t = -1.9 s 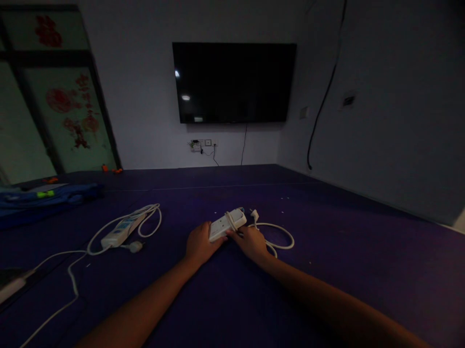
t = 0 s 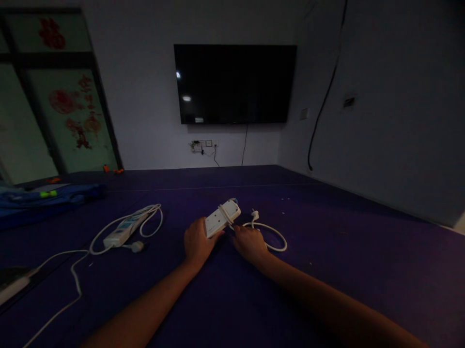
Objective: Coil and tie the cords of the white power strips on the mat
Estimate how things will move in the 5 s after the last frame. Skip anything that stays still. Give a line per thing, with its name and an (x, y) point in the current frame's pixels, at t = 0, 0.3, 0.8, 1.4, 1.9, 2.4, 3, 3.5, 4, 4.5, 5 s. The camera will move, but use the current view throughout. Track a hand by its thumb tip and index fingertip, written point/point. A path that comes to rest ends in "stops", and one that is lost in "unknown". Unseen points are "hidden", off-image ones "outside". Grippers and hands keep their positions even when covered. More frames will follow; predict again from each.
left hand: (219, 232)/(206, 220) (220, 234)/(209, 222) (222, 236)/(209, 224) (221, 234)/(212, 225) (221, 235)/(211, 222) (222, 237)/(215, 213) (223, 240)/(224, 218) (222, 238)/(219, 215) (222, 239)/(221, 218) stops

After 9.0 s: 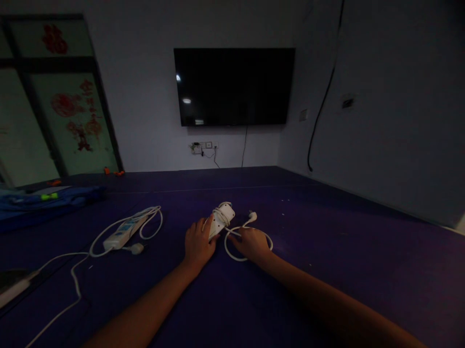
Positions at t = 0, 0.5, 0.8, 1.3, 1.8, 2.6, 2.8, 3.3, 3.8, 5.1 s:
white power strip with cord: (219, 220) (220, 219) (220, 220) (218, 228) (218, 231) (217, 228) (218, 230) (217, 229) (219, 233) (219, 237)
left hand: (216, 235)/(213, 217) (218, 233)/(209, 214) (220, 234)/(210, 215) (223, 238)/(213, 214) (226, 242)/(212, 217) (225, 241)/(212, 218) (225, 243)/(213, 219) (223, 241)/(211, 219) (227, 244)/(215, 220) (232, 251)/(222, 229)
right hand: (231, 237)/(240, 239) (232, 237)/(233, 232) (231, 241)/(230, 239) (233, 244)/(229, 245) (228, 254)/(225, 254) (238, 239)/(235, 238) (247, 233)/(243, 233) (287, 219)/(282, 220) (326, 225)/(326, 225) (234, 240)/(240, 236)

